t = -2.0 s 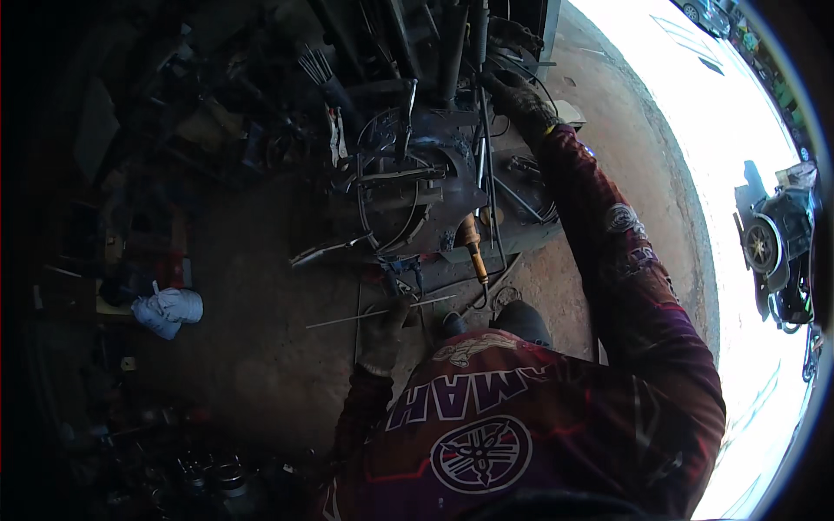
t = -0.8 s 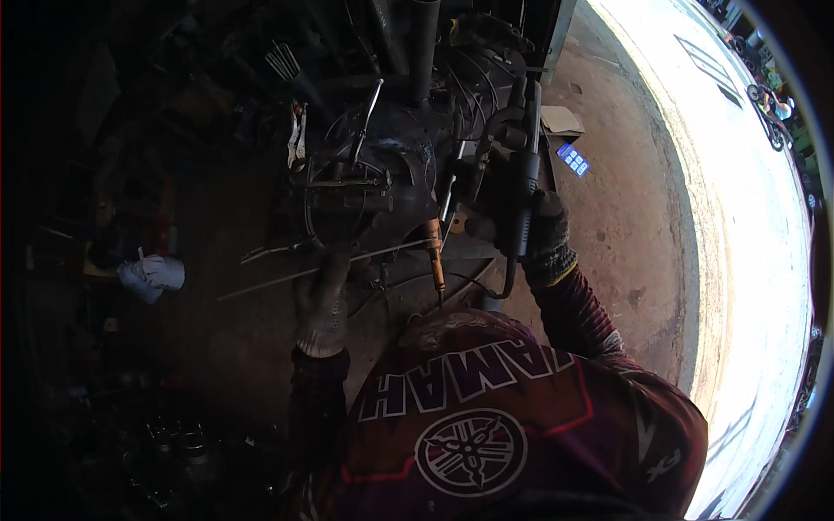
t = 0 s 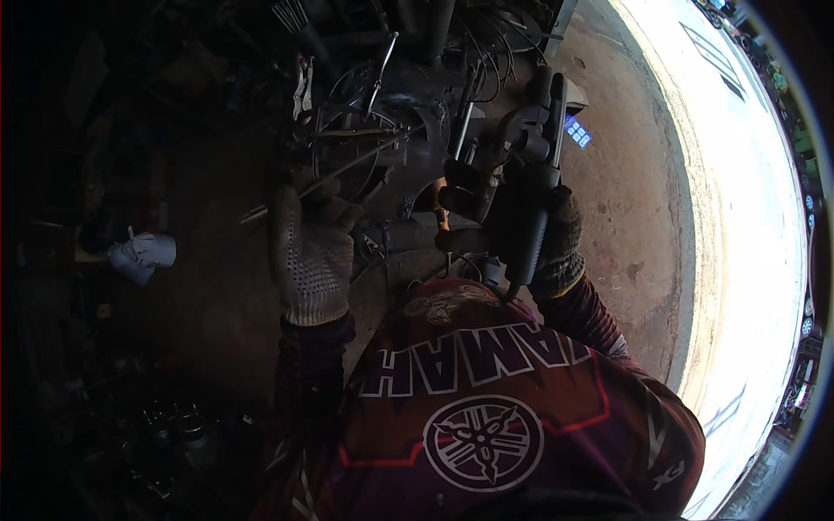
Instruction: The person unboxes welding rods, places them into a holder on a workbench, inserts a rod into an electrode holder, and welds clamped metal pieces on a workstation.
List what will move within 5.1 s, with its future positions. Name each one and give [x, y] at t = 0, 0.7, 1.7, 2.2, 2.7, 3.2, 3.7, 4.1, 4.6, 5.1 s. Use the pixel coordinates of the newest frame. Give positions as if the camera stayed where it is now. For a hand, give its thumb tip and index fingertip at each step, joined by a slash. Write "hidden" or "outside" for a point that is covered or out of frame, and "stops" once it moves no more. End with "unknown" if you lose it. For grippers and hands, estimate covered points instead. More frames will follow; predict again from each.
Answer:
black electrode holder: [541, 169] [505, 168] [473, 188] [471, 189] [462, 192] [461, 193] [454, 204] [546, 220] [576, 255] [521, 310]
long grey welding rod: [323, 180] [412, 150] [300, 171] [297, 171] [288, 178] [286, 179] [289, 177] [550, 65] [589, 133] [561, 197]
left hand: [287, 198]/[313, 171] [375, 156]/[401, 135] [305, 156]/[328, 143] [306, 155]/[323, 144] [312, 159]/[327, 148] [313, 161]/[328, 148] [313, 161]/[330, 152] [329, 183]/[330, 161] [314, 182]/[317, 171] [319, 145]/[328, 136]
right hand: [583, 195]/[510, 167] [502, 195]/[461, 174] [465, 244]/[448, 202] [459, 241]/[447, 203] [452, 244]/[441, 213] [450, 248]/[441, 206] [460, 256]/[436, 215] [542, 234]/[511, 229] [571, 260]/[553, 258] [515, 318]/[510, 300]

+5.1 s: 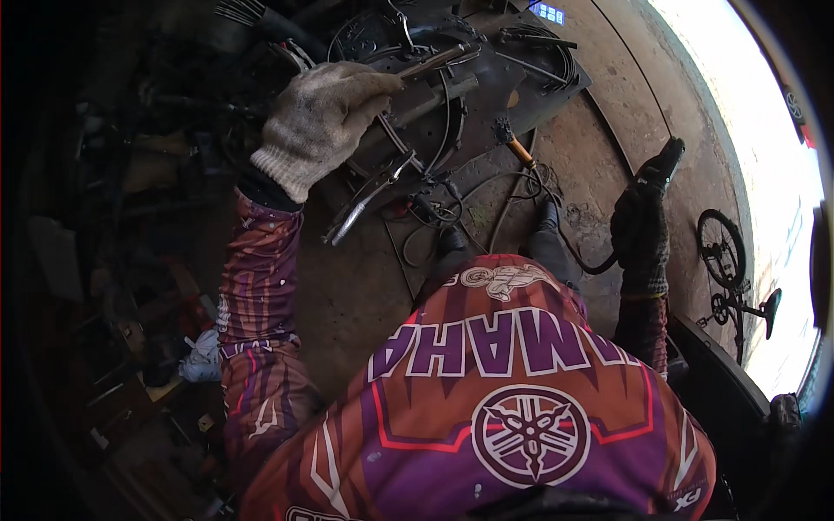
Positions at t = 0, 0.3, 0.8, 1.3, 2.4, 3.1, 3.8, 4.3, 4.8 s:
black electrode holder: [652, 180] [641, 240] [634, 270] [625, 278] [612, 195] [611, 222] [601, 265] [606, 287] [606, 289]
long grey welding rod: [632, 59] [648, 115] [650, 160] [643, 169] [656, 118] [660, 132] [644, 154] [662, 189] [658, 189]
curved dark metal rod: hidden hidden hidden hidden [508, 3] [565, 139] [536, 166] [500, 166] [500, 160]
left hand: [385, 93]/[389, 79] [442, 118]/[459, 114] [442, 89]/[462, 91] [438, 35]/[450, 31] outside [520, 78]/[540, 80] [528, 171]/[532, 167] [486, 142]/[489, 141] [486, 138]/[487, 137]
right hand: [654, 189]/[637, 175] [640, 246]/[628, 237] [631, 274]/[620, 266] [617, 282]/[607, 272] [592, 190]/[579, 172] [581, 226]/[570, 202] [576, 262]/[581, 246] [585, 275]/[596, 269] [585, 277]/[597, 269]

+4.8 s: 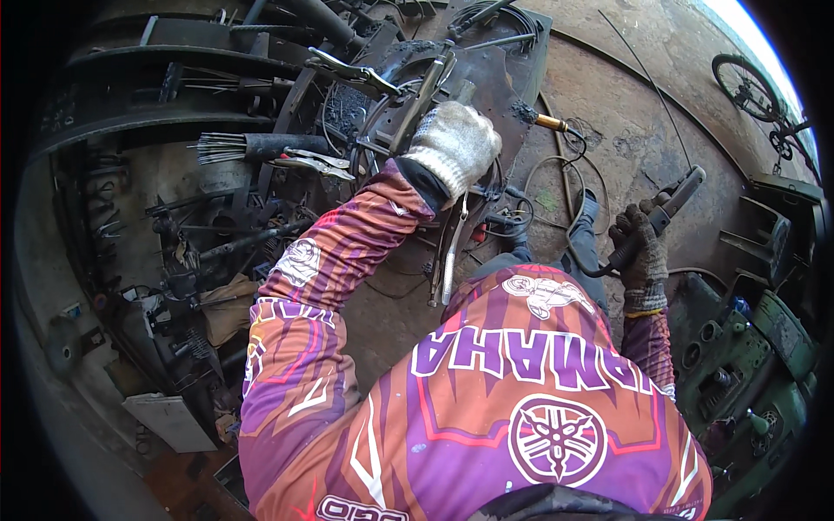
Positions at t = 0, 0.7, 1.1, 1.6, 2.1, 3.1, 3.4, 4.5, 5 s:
long grey welding rod: [652, 82] [654, 87] [661, 98] [662, 111] [662, 114] [662, 116] [666, 120] stops
curved dark metal rod: [495, 156] [492, 153] [482, 146] [480, 145] [482, 144] [477, 145] [478, 142] [472, 146] [468, 140]
left hand: [471, 147]/[472, 144] [465, 143]/[470, 138] [463, 135]/[469, 133] [461, 133]/[472, 132] [460, 130]/[475, 129] [458, 131]/[473, 131] [453, 124]/[472, 125] [452, 119]/[458, 106] [446, 123]/[461, 122]
right hand: [636, 215]/[646, 198] [635, 220]/[646, 203] [640, 220]/[651, 203] [636, 222]/[642, 212] [633, 226]/[640, 214] [632, 226]/[637, 214] stops

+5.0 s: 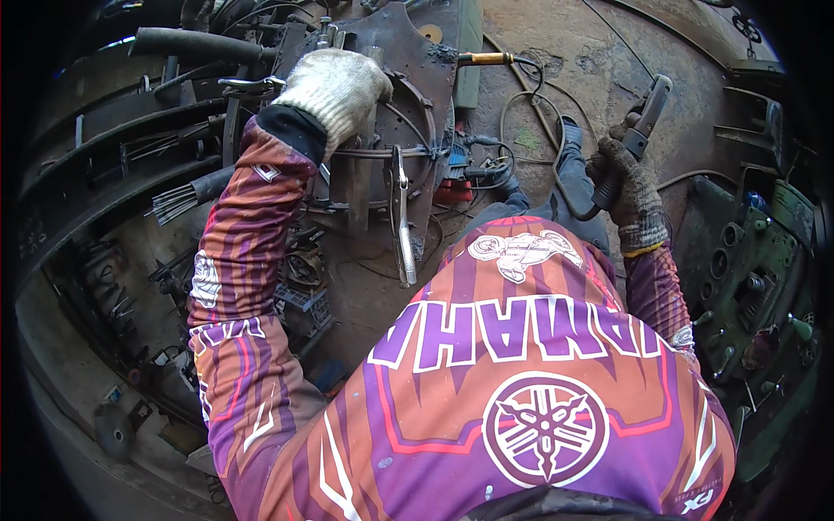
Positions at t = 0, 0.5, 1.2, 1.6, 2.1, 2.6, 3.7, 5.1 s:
black electrode holder: [637, 135] [649, 141] [639, 136] [644, 134] [641, 137] [645, 148] [648, 156] [648, 263]
long grey welding rod: [605, 21] [635, 31] [589, 10] outside [602, 17] [624, 44] [633, 55] [592, 139]
curved dark metal rod: [390, 106] [395, 96] [389, 115] [387, 149] [384, 109] [397, 71] hidden [411, 55]
left hand: [359, 98]/[377, 91] [359, 95]/[384, 83] [361, 120]/[370, 96] [361, 149]/[365, 131] [352, 104]/[367, 94] [380, 59]/[384, 56] [386, 25]/[393, 23] [385, 50]/[402, 35]
right hand: [607, 145]/[614, 131] [619, 143]/[623, 131] [607, 147]/[620, 123] [617, 149]/[629, 120] [612, 147]/[620, 124] [617, 157]/[626, 137] [623, 163]/[624, 149] [618, 270]/[626, 245]

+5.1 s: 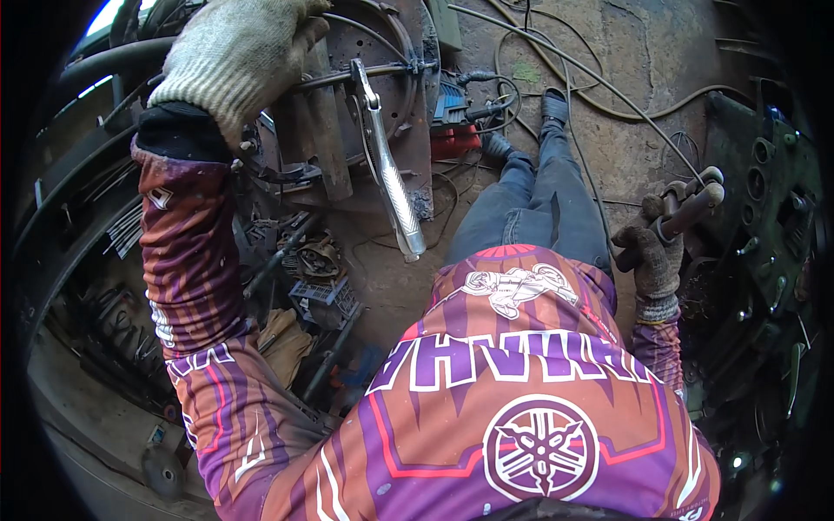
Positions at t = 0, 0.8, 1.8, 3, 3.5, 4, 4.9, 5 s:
black electrode holder: [672, 221] [676, 203] [679, 207] [672, 218] [670, 220] [670, 225] [677, 229] [677, 229]
long grey welding rod: [593, 74] [601, 59] [614, 52] [603, 66] [587, 77] [575, 101] [581, 107] [582, 107]
curved dark metal rod: [332, 17] [344, 46] [328, 25] outside outside outside [334, 13] [332, 14]
left hand: [295, 23]/outside [306, 69]/[301, 31] [266, 28]/outside [295, 39]/outside [309, 73]/outside [310, 63]/outside [300, 84]/outside [301, 84]/outside
right hand: [639, 232]/[646, 199] [645, 213]/[652, 179] [647, 212]/[653, 183] [640, 222]/[647, 195] [636, 225]/[642, 197] [636, 234]/[643, 205] [644, 236]/[650, 204] [644, 237]/[651, 204]

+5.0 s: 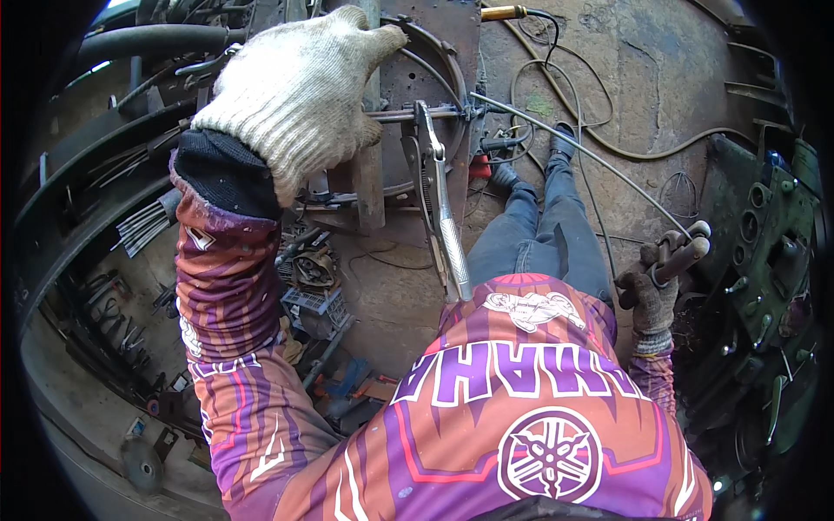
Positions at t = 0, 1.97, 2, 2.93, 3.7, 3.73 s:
black electrode holder: [667, 268] [695, 261] [697, 256] [765, 113] hidden hidden
long grey welding rod: [592, 155] [649, 94] [651, 91] outside outside outside
curved dark metal rod: [401, 51] [407, 40] [402, 38] [406, 24] [411, 19] [412, 20]
left hand: [363, 111]/[399, 31] [366, 90]/[386, 24] [364, 91]/[386, 23] [366, 84]/[394, 17] stops
right hand: [637, 275]/[645, 246] [657, 266]/[665, 242] [661, 261]/[669, 238] [746, 182]/[776, 136] unknown

